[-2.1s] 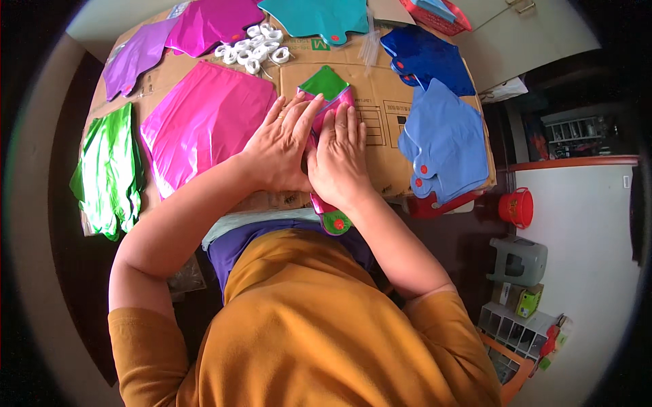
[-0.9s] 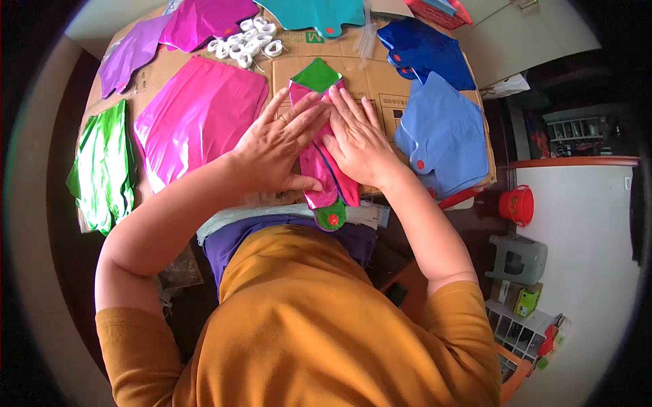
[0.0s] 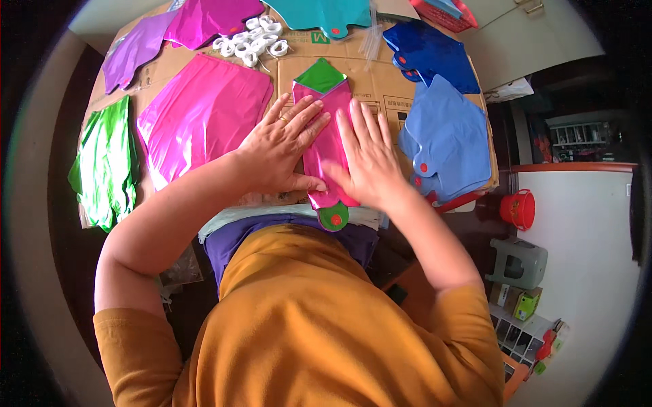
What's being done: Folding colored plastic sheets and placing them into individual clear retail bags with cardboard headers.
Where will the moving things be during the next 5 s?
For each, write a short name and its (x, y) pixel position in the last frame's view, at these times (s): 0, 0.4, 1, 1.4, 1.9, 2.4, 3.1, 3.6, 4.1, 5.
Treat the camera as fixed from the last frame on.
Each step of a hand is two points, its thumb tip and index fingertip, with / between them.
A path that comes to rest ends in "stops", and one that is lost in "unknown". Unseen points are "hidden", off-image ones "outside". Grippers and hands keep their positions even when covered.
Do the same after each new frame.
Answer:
pink and green foil balloon bundle: (326, 144) (329, 145) (331, 128) (332, 148) (338, 214) (339, 191) (318, 182) (324, 219) (343, 147) (447, 66)
left hand: (321, 186)/(328, 114) (320, 191)/(325, 113) (310, 129)/(279, 70) (318, 163)/(328, 157) (293, 174)/(314, 190) (295, 146)/(319, 133) (302, 164)/(293, 185) (289, 178)/(304, 192) (304, 172)/(309, 133) (378, 26)/(374, 17)
right hand: (327, 164)/(346, 111) (381, 163)/(380, 141) (339, 125)/(335, 125) (348, 164)/(338, 162) (371, 167)/(373, 172) (343, 173)/(342, 142) (356, 174)/(355, 195) (374, 204)/(353, 186) (339, 174)/(332, 168) (445, 85)/(444, 79)

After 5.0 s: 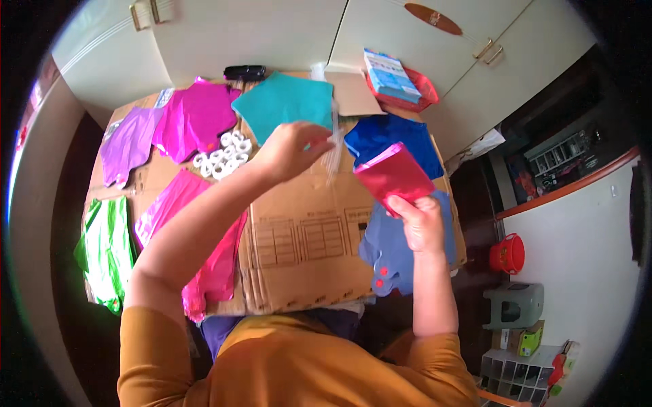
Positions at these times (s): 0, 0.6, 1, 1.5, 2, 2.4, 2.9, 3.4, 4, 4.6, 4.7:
pink and green foil balloon bundle: (393, 177) (427, 197) (415, 182) (381, 160) (375, 157) (381, 155) (418, 149) (306, 278) (300, 306) (289, 302) (287, 301)
cardboard backing card with blue header: hidden hidden hidden hidden hidden (339, 163) (347, 108) (291, 302) (297, 275) (312, 269) (314, 265)
stack of cardboard backing cards: (354, 94) (379, 90) (344, 143) (342, 140) stops
left hand: (329, 146)/(327, 133) (344, 85)/(347, 83) (313, 168)/(317, 153) (318, 156)/(317, 149) (321, 160)/(319, 152) (325, 151)/(323, 149) (331, 106)/(327, 103) (275, 344)/(283, 332) (289, 319)/(292, 315) (288, 311)/(291, 306) (287, 308)/(291, 304)
right hand: (392, 198)/(391, 191) (422, 215)/(426, 196) (413, 198)/(411, 187) (382, 178)/(379, 171) (376, 174)/(374, 168) (380, 172)/(377, 166) (412, 164)/(410, 155) (317, 293)/(317, 292) (306, 318)/(305, 311) (290, 317)/(269, 293) (288, 316)/(267, 283)

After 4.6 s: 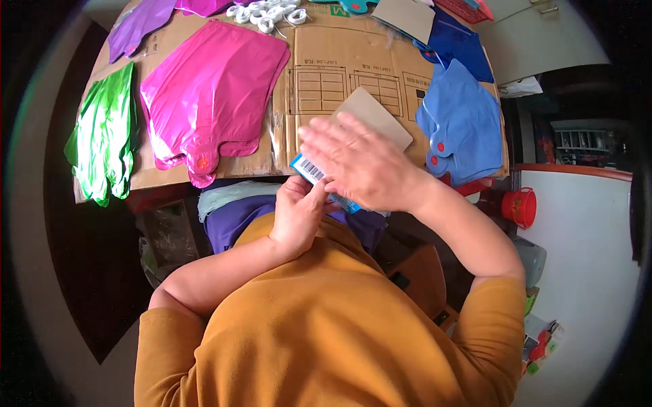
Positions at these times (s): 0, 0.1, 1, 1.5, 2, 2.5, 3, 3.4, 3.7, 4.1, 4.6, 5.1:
pink and green foil balloon bundle: (329, 164) (327, 163) (334, 171) (341, 164) (326, 167) (339, 161) (337, 170) (337, 186) (328, 176) (324, 164) (325, 169) (320, 164)
cardboard backing card with blue header: (369, 120) (370, 119) (361, 116) (332, 139) (353, 119) (346, 139) (347, 146) (332, 151) (331, 138) (330, 125) (326, 125) (332, 124)
white ribbon coil: (296, 16) (296, 16) (296, 16) (296, 16) (296, 16) (295, 18) (378, 142) hidden hidden hidden hidden hidden
left hand: (326, 177)/(330, 173) (324, 175)/(328, 172) (327, 173)/(339, 174) (327, 172)/(340, 175) (330, 177)/(337, 173) (325, 176)/(334, 175) (315, 186)/(327, 182) (313, 197)/(326, 191) (307, 188)/(317, 187) (309, 182)/(318, 178) stops
right hand: (332, 180)/(313, 139) (327, 183)/(307, 133) (336, 194)/(318, 135) (347, 169)/(326, 123) (337, 198)/(317, 138) (304, 21)/(304, 16) (382, 139)/(381, 138) (367, 168)/(357, 172) (338, 165)/(322, 160) (330, 171)/(325, 167) (349, 139)/(339, 142) (334, 167)/(334, 167)

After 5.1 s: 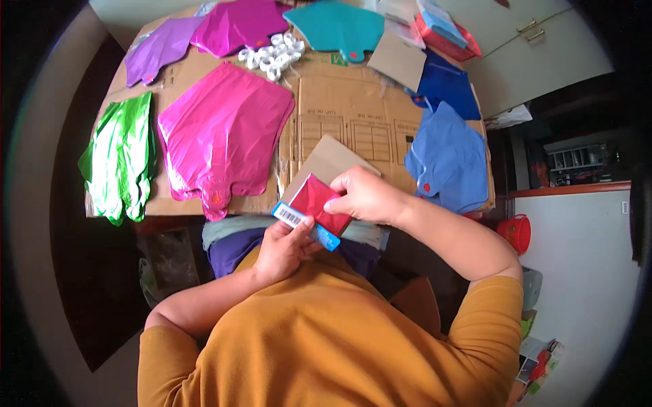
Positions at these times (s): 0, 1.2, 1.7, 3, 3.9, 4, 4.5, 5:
pink and green foil balloon bundle: (319, 203) (314, 143) (304, 140) (300, 201) (366, 234) (363, 231) (360, 224) (366, 228)
cardboard backing card with blue header: (331, 168) (326, 121) (315, 118) (303, 180) (349, 215) (347, 213) (349, 211) (357, 209)
clear plastic retail bag: hidden hidden hidden hidden (342, 155) (341, 151) (352, 159) (355, 164)
left hand: (307, 220)/(316, 217) (297, 162)/(303, 161) (287, 158)/(294, 161) (286, 222)/(289, 223) (324, 157)/(331, 142) (319, 150)/(322, 141) (320, 165)/(316, 162) (325, 177)/(321, 172)
right hand: (331, 207)/(331, 206) (389, 26)/(400, 32) (385, 27)/(393, 29) (361, 202)/(351, 215) (380, 239)/(378, 244) (379, 233)/(378, 239) (376, 229)/(372, 233) (378, 234)/(374, 237)

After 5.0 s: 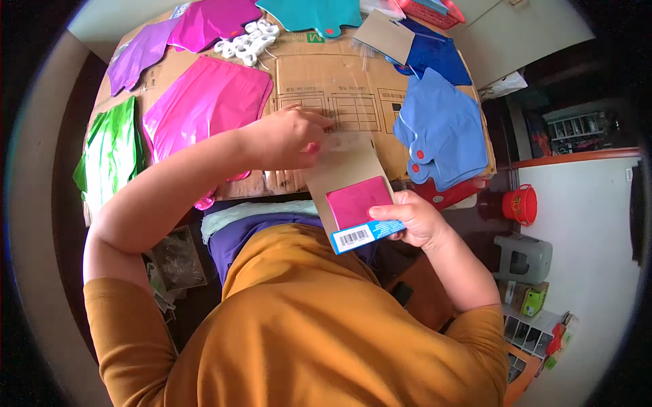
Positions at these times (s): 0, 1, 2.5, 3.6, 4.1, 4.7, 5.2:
pink and green foil balloon bundle: (360, 202) (338, 196) (322, 191) (314, 170) (312, 171) (309, 166) (313, 170)
cardboard backing card with blue header: (348, 183) (337, 178) (318, 174) (307, 157) stops
clear plastic retail bag: (341, 137) (333, 153) (318, 163) (306, 150) stops
left hand: (311, 154)/(307, 150) (301, 194)/(309, 179) (296, 220)/(306, 215) (297, 190)/(321, 188) (300, 195)/(314, 187) (312, 204)/(325, 197) (294, 200)/(304, 201)
right hand: (373, 208)/(370, 212) (348, 205)/(344, 202) (331, 200)/(330, 194) (344, 197)/(338, 185) (339, 202)/(334, 189) (336, 199)/(330, 183) (347, 197)/(354, 185)

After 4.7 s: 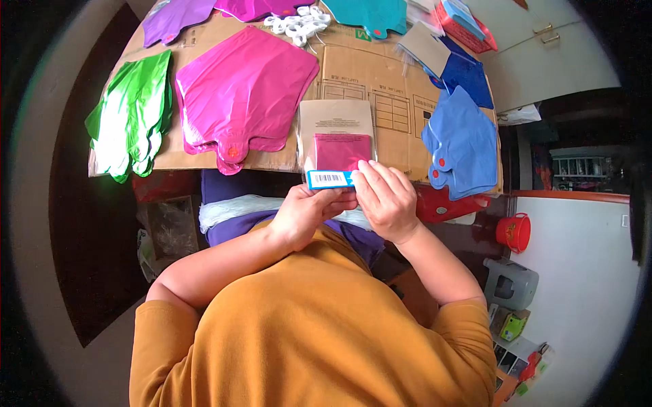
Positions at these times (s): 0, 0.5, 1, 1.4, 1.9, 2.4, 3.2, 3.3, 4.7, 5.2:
pink and green foil balloon bundle: (341, 152) (343, 157) (340, 164) (335, 150) (331, 153) (334, 141) (330, 138) (329, 138) (354, 157) (347, 154)
cardboard backing card with blue header: (338, 140) (339, 145) (338, 149) (333, 139) (327, 139) (325, 127) (327, 124) (327, 124) (357, 141) (348, 138)
clear plastic retail bag: (338, 132) (339, 135) (339, 140) (333, 136) (326, 136) (325, 123) (327, 120) (326, 120) (359, 136) (351, 133)
left hand: (337, 189)/(349, 185) (320, 182)/(328, 185) (312, 182)/(320, 190) (309, 174)/(316, 182) (317, 195)/(284, 202) (340, 185)/(350, 167) (353, 181)/(352, 170) (351, 181)/(352, 169) (350, 145)/(356, 110) (351, 143)/(345, 98)
right hand: (362, 187)/(360, 172) (372, 188)/(381, 178) (365, 189)/(357, 196) (363, 176)/(355, 189) (366, 177)/(354, 183) (364, 172)/(352, 183) (361, 178)/(353, 186) (360, 177)/(352, 186) (354, 188)/(347, 187) (353, 189)/(346, 197)

